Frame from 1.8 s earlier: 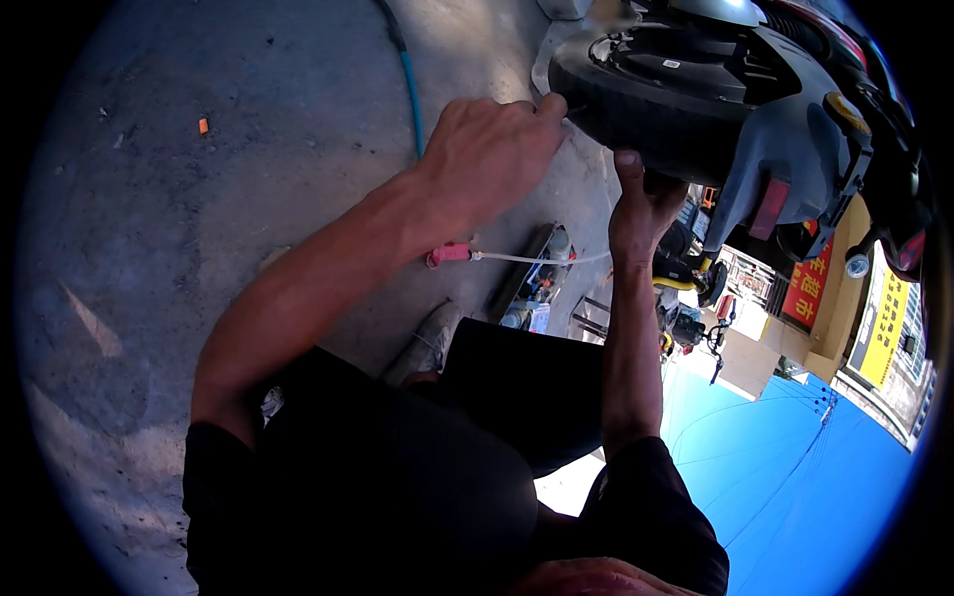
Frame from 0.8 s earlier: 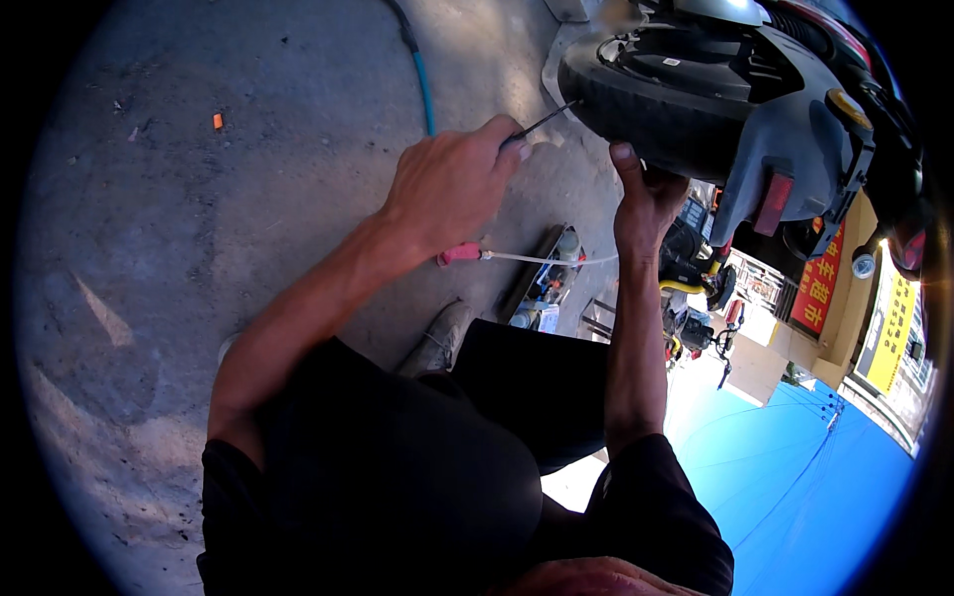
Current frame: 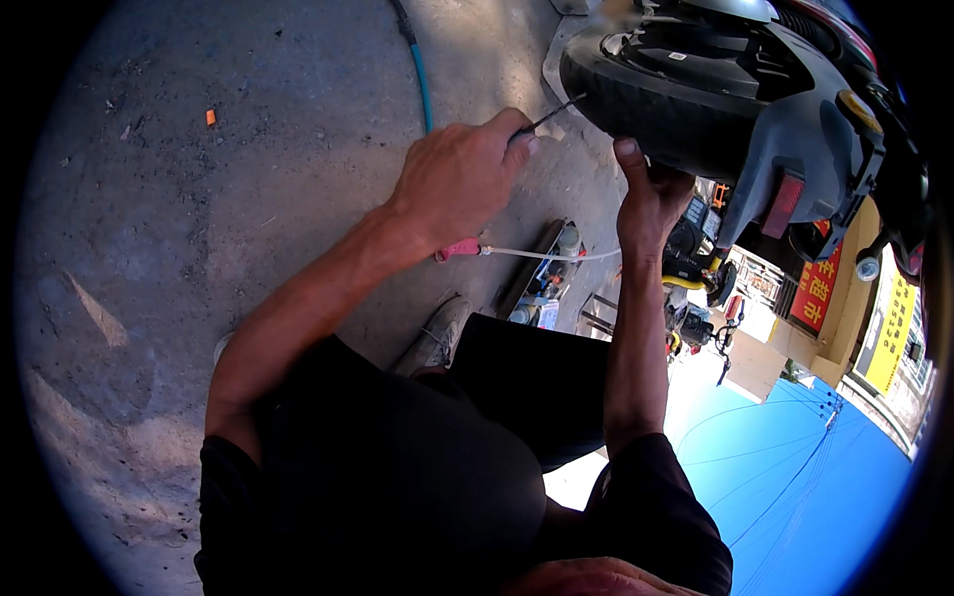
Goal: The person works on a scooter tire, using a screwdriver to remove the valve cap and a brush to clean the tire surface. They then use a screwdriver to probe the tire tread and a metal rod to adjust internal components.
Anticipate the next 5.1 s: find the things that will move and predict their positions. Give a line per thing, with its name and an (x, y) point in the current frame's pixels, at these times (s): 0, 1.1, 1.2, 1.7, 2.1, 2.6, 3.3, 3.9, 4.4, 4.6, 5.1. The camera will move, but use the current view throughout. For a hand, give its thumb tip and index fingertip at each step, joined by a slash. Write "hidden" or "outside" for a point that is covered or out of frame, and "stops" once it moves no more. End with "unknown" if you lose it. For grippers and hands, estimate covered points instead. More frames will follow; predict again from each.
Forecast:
blue-handled screwdriver: (517, 136) (529, 101) stops
pink tire inflator with gauge and hose: (459, 249) (459, 249) (459, 249) (459, 249) (459, 249) (459, 249) (459, 249) (442, 268) (398, 250) (402, 233) (448, 158)
metal tool tray: (543, 276) (543, 276) (543, 276) (543, 276) (549, 274) (548, 274) (535, 266) (489, 302) (469, 306) stops
clear plastic jar with lid: hidden hidden hidden (570, 275) (570, 275) (570, 275) (570, 275) (570, 275) (494, 280) (486, 273) (464, 304)
scooter rear wheel with black tire: (674, 86) (694, 167) stops
left hand: (530, 141)/(518, 139) (444, 175)/(434, 159) (435, 214)/(443, 201) (414, 253)/(420, 251) (586, 361)/(607, 305) (679, 413)/(682, 317) (553, 439)/(580, 404) (414, 284)/(421, 284) (375, 271)/(402, 273) (388, 242)/(407, 250) (475, 322)/(524, 284)
right hand: (621, 138)/(658, 117) (584, 207)/(598, 172) (569, 244)/(570, 235) (510, 284)/(531, 274) (509, 276)/(520, 272) (506, 273)/(518, 267) (485, 298)/(492, 295) (445, 324)/(446, 323) (484, 295)/(520, 292) (484, 280)/(516, 284) (473, 348)/(497, 286)

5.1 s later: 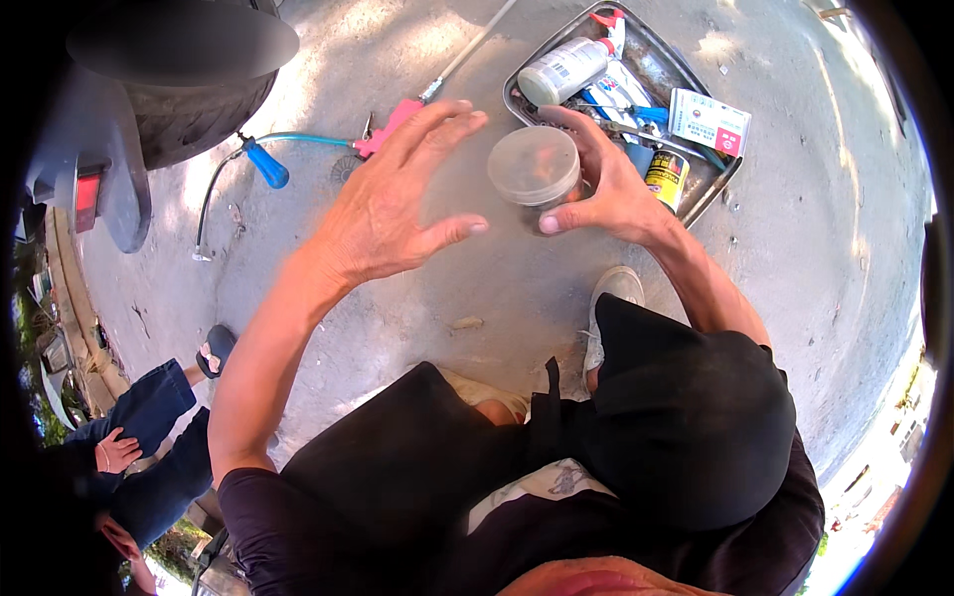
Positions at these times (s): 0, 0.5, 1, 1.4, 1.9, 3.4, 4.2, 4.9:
clear plastic jar with lid: (537, 173) (491, 272) (543, 268) (541, 250) (464, 212) hidden hidden (485, 159)
left hand: (478, 224)/(478, 131) (499, 288)/(488, 225) (538, 302)/(547, 221) (538, 261)/(552, 206) (432, 167)/(456, 160) (550, 120)/(545, 66) (542, 114)/(534, 68) (567, 119)/(569, 109)
right hand: (549, 223)/(547, 116) (492, 333)/(461, 240) (554, 313)/(499, 269) (540, 298)/(507, 251) (518, 189)/(464, 215) (657, 185)/(688, 164) (703, 170)/(657, 176) (653, 199)/(686, 167)

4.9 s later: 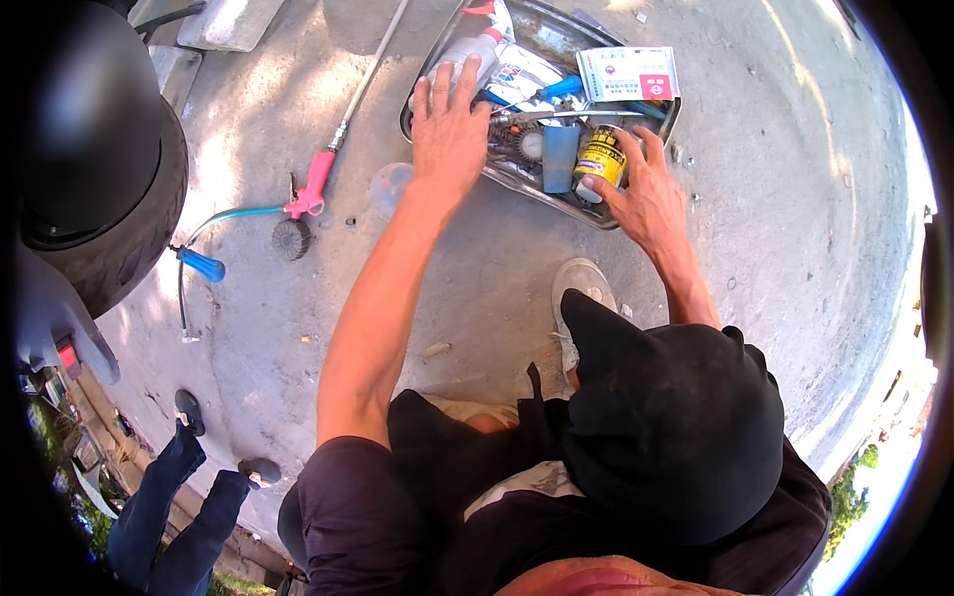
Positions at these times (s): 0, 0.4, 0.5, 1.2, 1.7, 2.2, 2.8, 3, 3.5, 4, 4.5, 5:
yellow can with white cap: (599, 161) (600, 168) (595, 168) (618, 154) stops
thin metal rod with bent end: hidden hidden hidden hidden (504, 100) (331, 285) (310, 310) (285, 270) (267, 259) (262, 258) (261, 260) (213, 254)
scooter rear wheel with black tire: (104, 201) (104, 201) (104, 201) (104, 201) (104, 201) (104, 201) (116, 164) (116, 149) (107, 177) (98, 186) (103, 186) (98, 197)
left hand: (480, 121)/(480, 111) (476, 117)/(479, 94) (490, 133)/(501, 109) (423, 109)/(430, 85) (360, 217)/(378, 187) (311, 330)/(298, 295) (330, 375)/(335, 360) (318, 354)/(322, 337) (302, 342)/(301, 325) (302, 340)/(300, 321) (300, 339)/(296, 321) (271, 336)/(263, 313)
right hand: (593, 180)/(623, 135) (593, 168)/(600, 138) (589, 170)/(594, 141) (554, 181)/(543, 170) (545, 149)/(545, 138) (375, 256)/(358, 245) (208, 175)/(207, 106) (188, 164)/(193, 95) (209, 189)/(198, 146) (194, 196)/(187, 147) (194, 191)/(185, 144) (197, 205)/(190, 158)

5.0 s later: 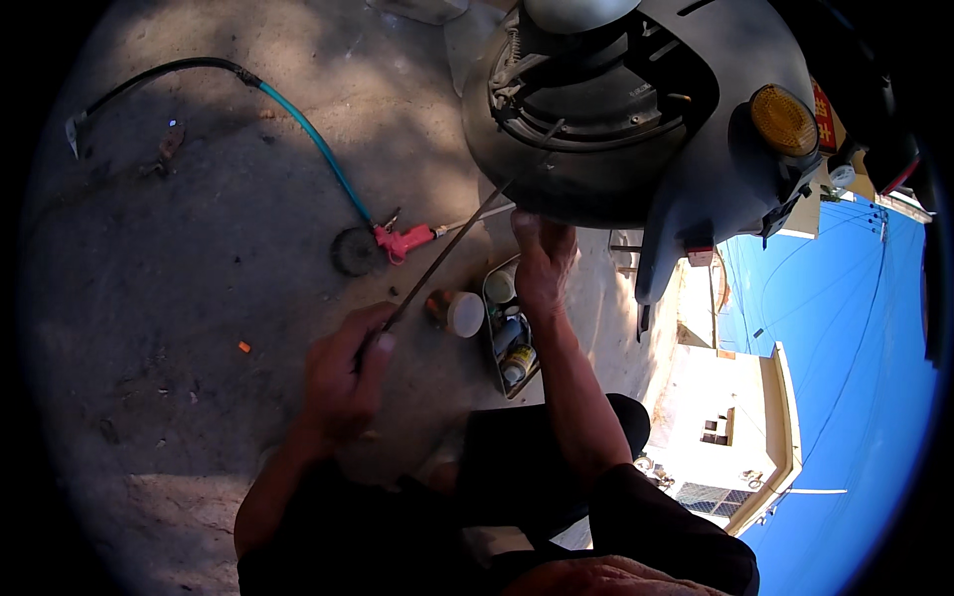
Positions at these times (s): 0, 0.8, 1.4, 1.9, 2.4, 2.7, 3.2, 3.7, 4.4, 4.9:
thin metal rod with bent end: (462, 234) (438, 237) (375, 208) (382, 208) (380, 212) (387, 273) (386, 296) (394, 259) (422, 269) (422, 269)
scooter rear wheel with black tire: (584, 107) (584, 110) (582, 103) (583, 101) (578, 111) (574, 134) (592, 144) (609, 155) stops
left hand: (387, 342)/(391, 311) (413, 373)/(410, 351) (374, 352)/(372, 331) (357, 345)/(357, 320) (339, 314)/(339, 292) (361, 346)/(357, 331) (372, 356)/(370, 339) (388, 315)/(386, 293) (487, 329)/(501, 318) (485, 353)/(491, 345)
right hand: (518, 214)/(533, 185) (552, 228)/(585, 195) (577, 217)/(576, 188) (586, 220)/(595, 184) (538, 209)/(559, 180) (496, 197)/(507, 170) (529, 254)/(534, 221) (496, 341)/(502, 325) (510, 369)/(532, 348) (516, 362)/(532, 344)

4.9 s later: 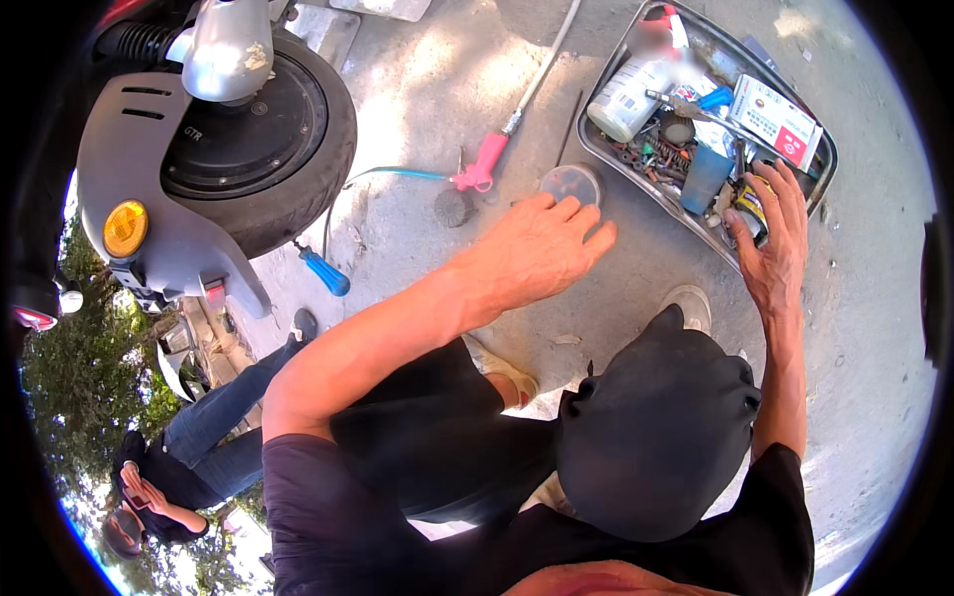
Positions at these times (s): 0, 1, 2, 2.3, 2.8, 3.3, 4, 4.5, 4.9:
blue-handled screwdriver: (322, 270) (304, 261) (386, 275) (378, 287) (365, 273) (359, 262) (370, 256) (373, 258) (387, 258)
scooter rear wheel with black tire: (253, 142) hidden (276, 160) (276, 178) (262, 185) (255, 163) (260, 142) (247, 186) (249, 204)
left hand: (570, 251)/(596, 230) (324, 240)/(355, 226) (406, 253)/(429, 238) (403, 276)/(427, 262) (391, 259)/(403, 237) (382, 246)/(395, 226) (397, 240)/(406, 222) (403, 241)/(412, 224) (417, 242)/(425, 226)
right hand: (734, 217)/(748, 176) (340, 179)/(333, 146) (353, 171)/(333, 131) (336, 181)/(317, 141) (342, 194)/(320, 142) (319, 172)/(316, 114) (381, 154)/(382, 93) (357, 179)/(359, 124) (326, 192)/(318, 132)

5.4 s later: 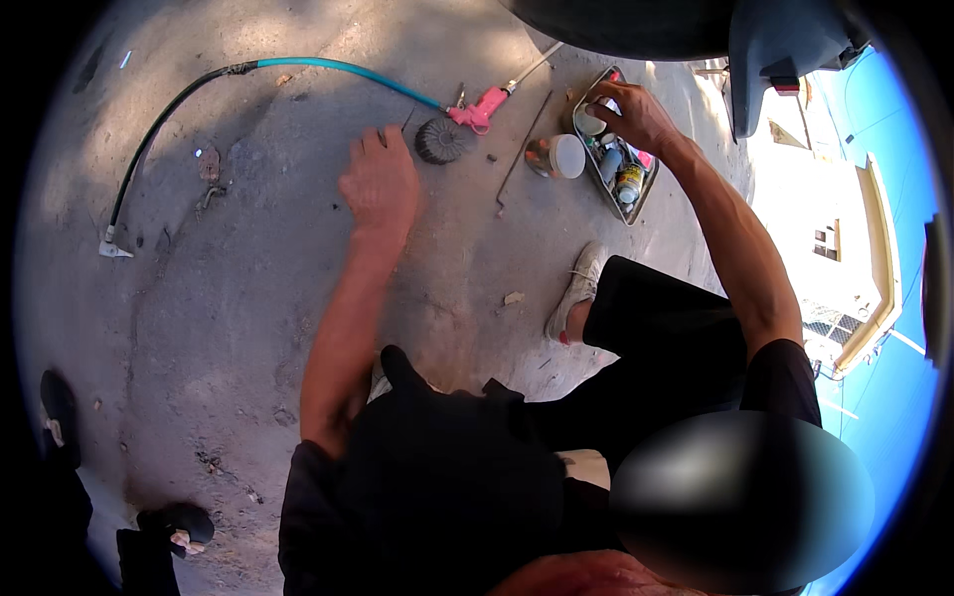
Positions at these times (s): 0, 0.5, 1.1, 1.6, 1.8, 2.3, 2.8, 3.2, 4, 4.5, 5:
blue-handled screwdriver: (388, 143) (376, 168) stops
thin metal rod with bent end: (522, 149) (522, 149) (510, 141) (549, 155) (558, 168) (571, 142) (578, 144) (562, 149) (534, 158) (517, 123) (504, 126)
left hand: (381, 154)/(369, 142) (440, 216)/(434, 198) (462, 115)/(458, 80) (535, 55)/(522, 0) (529, 31)/(515, 7) (551, 12)/(536, 15) outside/(544, 12) outside/(536, 8) (481, 310)/(439, 266) (441, 248)/(445, 237) (429, 260)/(396, 246)
right hand: (580, 101)/(579, 90) (535, 127)/(541, 123) (511, 116)/(519, 119) (535, 143)/(538, 138) (533, 132)/(523, 133) (534, 102)/(511, 107) (537, 89)/(491, 112) (523, 82)/(492, 109) (498, 75)/(472, 102) (484, 63)/(454, 82) (481, 47)/(449, 63)

